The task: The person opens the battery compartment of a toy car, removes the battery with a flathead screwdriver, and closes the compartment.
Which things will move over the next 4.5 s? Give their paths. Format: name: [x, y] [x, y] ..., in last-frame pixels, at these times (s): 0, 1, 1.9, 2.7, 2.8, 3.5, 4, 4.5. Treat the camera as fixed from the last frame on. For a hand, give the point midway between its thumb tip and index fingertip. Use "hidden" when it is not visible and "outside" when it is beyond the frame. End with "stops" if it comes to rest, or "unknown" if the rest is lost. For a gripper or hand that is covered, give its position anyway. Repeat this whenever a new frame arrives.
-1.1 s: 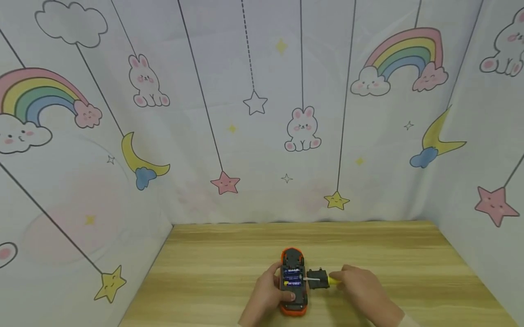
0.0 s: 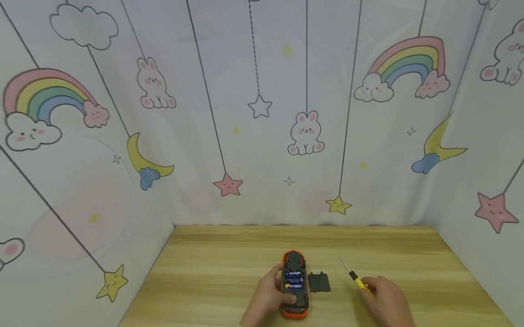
yellow-handled screwdriver: [357, 281] [383, 287] [386, 292] stops
left hand: [285, 278] [284, 278] [284, 278] [284, 278] [284, 278] [285, 283] [290, 288] [290, 287]
right hand: [352, 283] [376, 290] [336, 270] [299, 281] [297, 282] [298, 283] [298, 283] [303, 274]

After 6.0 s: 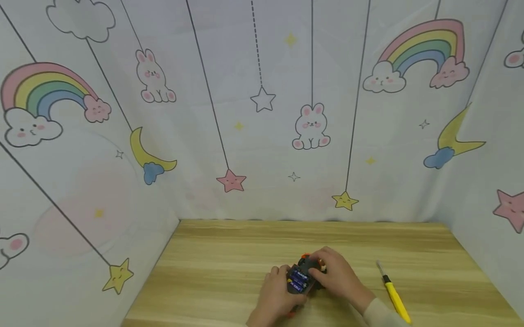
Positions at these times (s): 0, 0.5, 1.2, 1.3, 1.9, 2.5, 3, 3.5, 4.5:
blue AA battery: [300, 274] [298, 276] [298, 275] [298, 275] [300, 276] [306, 280] [316, 278] [342, 278] [370, 289]
right hand: [303, 264] [296, 276] [298, 277] [298, 277] [304, 280] [308, 282] [313, 280] [335, 279] [363, 292]

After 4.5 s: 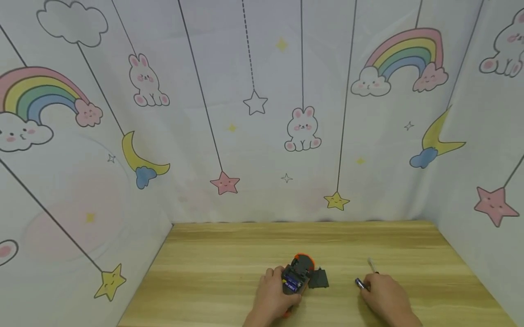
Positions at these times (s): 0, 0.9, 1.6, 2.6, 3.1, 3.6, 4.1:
right hand: [356, 288] [356, 283] [318, 274] [287, 279] [288, 280] [290, 280] [292, 283]

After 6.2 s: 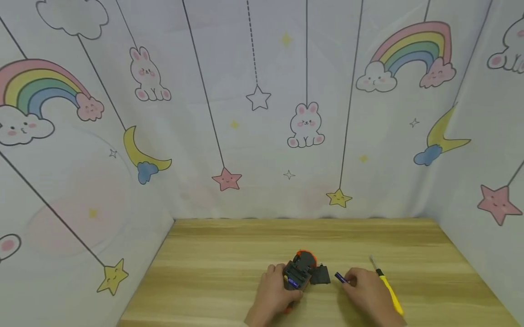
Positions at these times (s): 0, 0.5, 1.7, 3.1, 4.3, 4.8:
blue AA battery: [341, 279] [354, 284] [347, 283] stops
right hand: [338, 281] [350, 288] [341, 278] [320, 275] [287, 280] [287, 280]

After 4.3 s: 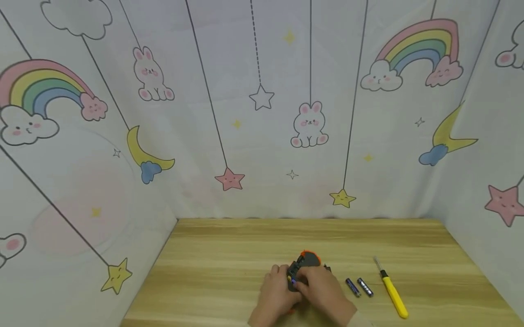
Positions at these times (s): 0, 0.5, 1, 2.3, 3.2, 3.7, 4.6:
blue AA battery with yellow tip: [293, 282] [294, 282] [300, 278] [336, 284] [343, 291] [343, 291] hidden
right hand: [290, 281] [290, 281] [296, 278] [330, 285] [337, 293] [338, 293] [307, 274]

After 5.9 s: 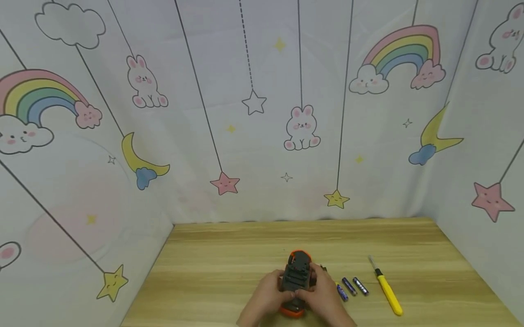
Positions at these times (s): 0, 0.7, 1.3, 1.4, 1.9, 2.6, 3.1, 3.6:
black battery cover: [323, 269] [323, 269] [323, 269] [314, 274] [315, 274] [316, 271] [321, 270] [311, 264]
right hand: [299, 274] [296, 274] [306, 270] [309, 268] [311, 271] [313, 269] [317, 262] [309, 257]

